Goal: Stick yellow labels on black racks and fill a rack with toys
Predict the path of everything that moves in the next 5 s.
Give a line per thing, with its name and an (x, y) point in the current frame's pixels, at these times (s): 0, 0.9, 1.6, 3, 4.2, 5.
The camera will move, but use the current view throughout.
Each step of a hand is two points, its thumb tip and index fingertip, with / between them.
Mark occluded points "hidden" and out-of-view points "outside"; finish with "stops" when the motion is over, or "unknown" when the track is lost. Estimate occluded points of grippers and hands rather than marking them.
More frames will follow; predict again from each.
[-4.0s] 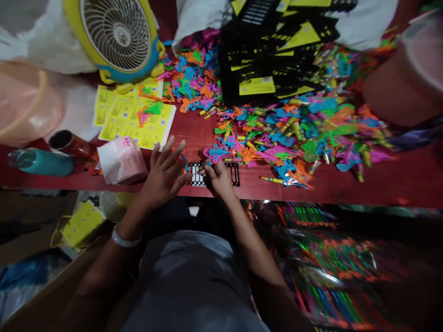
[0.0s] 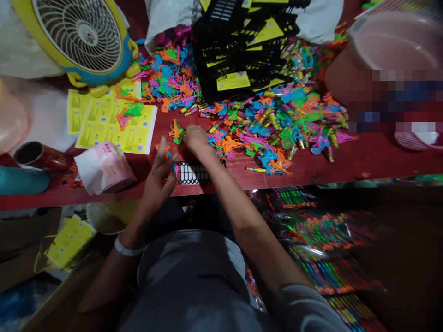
green and orange plastic toy: (178, 133) (185, 148) (185, 153) (177, 162) stops
blue and pink plastic toy: hidden (211, 138) (211, 138) (211, 138) (194, 164) (185, 172)
left hand: (176, 171)/(183, 153) (182, 174)/(182, 147) (179, 172)/(182, 148) (175, 171)/(181, 147) (179, 171)/(179, 143) (180, 170)/(180, 143)
right hand: (185, 135)/(186, 134) (180, 159)/(172, 152) (179, 161)/(173, 158) (204, 129)/(204, 128) (182, 176)/(182, 178) (184, 183)/(180, 180)

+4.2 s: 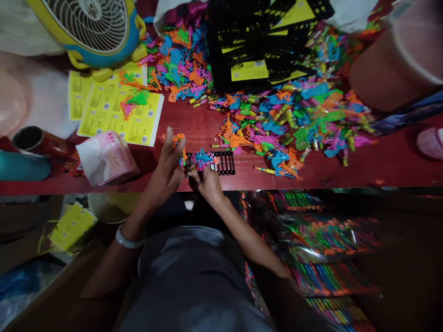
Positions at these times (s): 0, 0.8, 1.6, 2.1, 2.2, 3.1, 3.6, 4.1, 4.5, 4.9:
blue and pink plastic toy: (201, 160) (191, 167) (187, 163) (187, 163) (187, 163) hidden hidden hidden hidden hidden
orange plastic toy: (233, 139) (233, 139) (221, 127) (198, 135) (205, 126) (191, 152) (186, 145) hidden hidden hidden
blue and orange plastic toy: (281, 164) (281, 164) (281, 164) (281, 164) (281, 164) (281, 164) (281, 164) (258, 165) (265, 175) (247, 181)
left hand: (185, 167)/(188, 136) (186, 166)/(189, 136) (193, 167)/(189, 136) (191, 168)/(189, 136) (190, 168)/(188, 136) (190, 168)/(202, 142) (186, 167)/(198, 155) (194, 163)/(196, 153) (194, 145)/(197, 135) (203, 158)/(199, 151)
right hand: (187, 171)/(187, 173) (188, 178)/(184, 174) (209, 146)/(203, 143) (202, 143)/(206, 143) (203, 141)/(202, 140) (182, 152)/(177, 144) (240, 147)/(232, 147) (242, 174)/(245, 172) (253, 184)/(261, 184) (233, 187)/(235, 189)

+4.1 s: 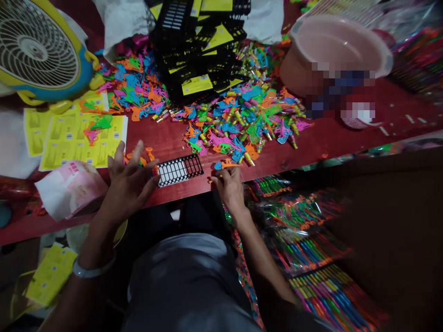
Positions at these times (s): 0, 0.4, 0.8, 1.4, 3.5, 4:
blue and orange plastic toy: (224, 165) (233, 172) (214, 181) (166, 164) hidden hidden
left hand: (157, 177)/(159, 167) (157, 159)/(160, 149) (164, 170)/(164, 164) (160, 170)/(163, 158) unknown
right hand: (212, 176)/(216, 174) (225, 183)/(232, 181) (203, 190)/(207, 191) (162, 177)/(161, 176) unknown

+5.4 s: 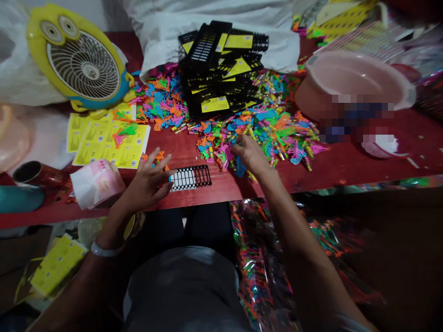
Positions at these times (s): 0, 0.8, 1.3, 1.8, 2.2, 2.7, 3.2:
pink and green plastic toy: (226, 155) (182, 155) (175, 166) hidden hidden hidden hidden
blue and orange plastic toy: hidden (206, 147) (206, 147) (206, 147) (201, 151) (185, 172) (172, 177)
left hand: (170, 183)/(175, 176) (170, 181)/(176, 159) (169, 181)/(176, 157) (170, 180)/(179, 169) (169, 180)/(174, 175) (170, 180)/(176, 173) (169, 181)/(175, 169)
right hand: (232, 147)/(230, 147) (182, 166)/(183, 160) (172, 170)/(166, 167) unknown

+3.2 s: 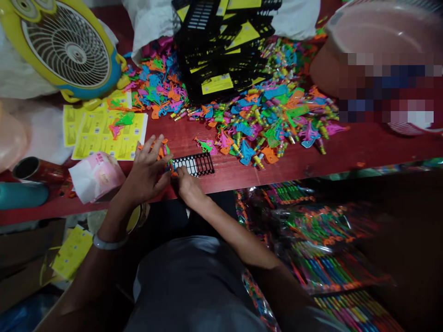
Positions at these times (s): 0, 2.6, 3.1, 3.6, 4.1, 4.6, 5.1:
pink and green plastic toy: (207, 146) hidden hidden hidden (193, 146) (195, 129) (193, 146)

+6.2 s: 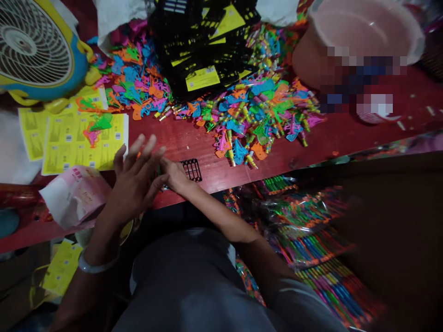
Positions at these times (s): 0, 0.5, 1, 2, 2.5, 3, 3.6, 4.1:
pink and orange plastic toy: (221, 144) (218, 146) (181, 173) (167, 182) hidden hidden hidden hidden
left hand: (167, 177)/(168, 152) (166, 176)/(167, 160) (163, 179)/(166, 153) (162, 183)/(165, 152) (164, 183)/(167, 161) (163, 185)/(165, 153) stops
right hand: (153, 169)/(148, 168) (224, 153)/(229, 150) (165, 182)/(167, 183) (169, 176)/(166, 177) (159, 175)/(162, 176) (163, 177)/(162, 175) (217, 163)/(214, 163) (157, 174)/(157, 173)

